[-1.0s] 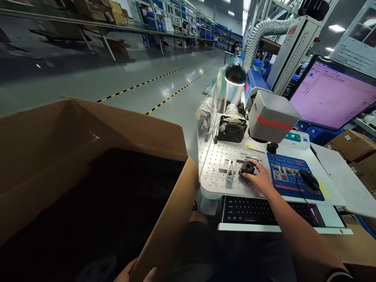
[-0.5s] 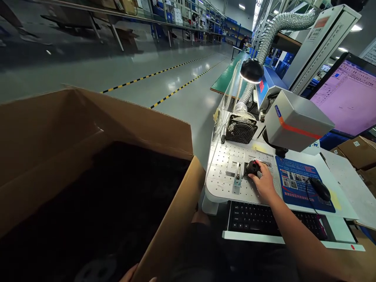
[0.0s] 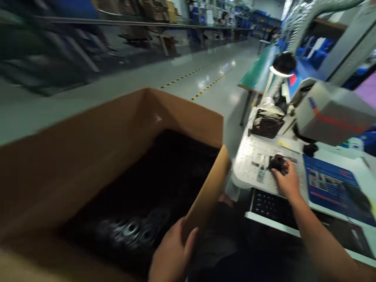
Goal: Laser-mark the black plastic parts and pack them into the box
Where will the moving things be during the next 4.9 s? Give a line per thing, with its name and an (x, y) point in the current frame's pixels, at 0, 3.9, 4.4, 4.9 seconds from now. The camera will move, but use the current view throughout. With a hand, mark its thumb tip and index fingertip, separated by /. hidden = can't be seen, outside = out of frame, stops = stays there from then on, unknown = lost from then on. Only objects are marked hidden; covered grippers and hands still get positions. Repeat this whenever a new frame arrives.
black round plastic part: (277, 163) outside outside outside
right hand: (275, 169)/(286, 161) outside outside outside

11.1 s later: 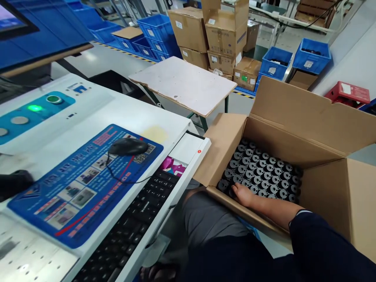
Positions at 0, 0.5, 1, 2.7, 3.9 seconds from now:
right hand: (236, 198)/(231, 188) (235, 194)/(230, 188) (239, 193)/(234, 186) outside outside

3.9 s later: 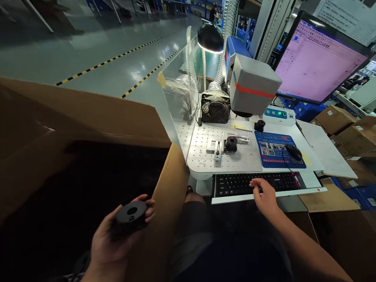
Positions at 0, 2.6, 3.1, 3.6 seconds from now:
black round plastic part: (231, 144) (337, 240) (334, 236) hidden
black round plastic part: (130, 217) hidden hidden (262, 219)
right hand: (256, 185)/(252, 181) (339, 248)/(337, 239) (336, 241)/(340, 235) unknown

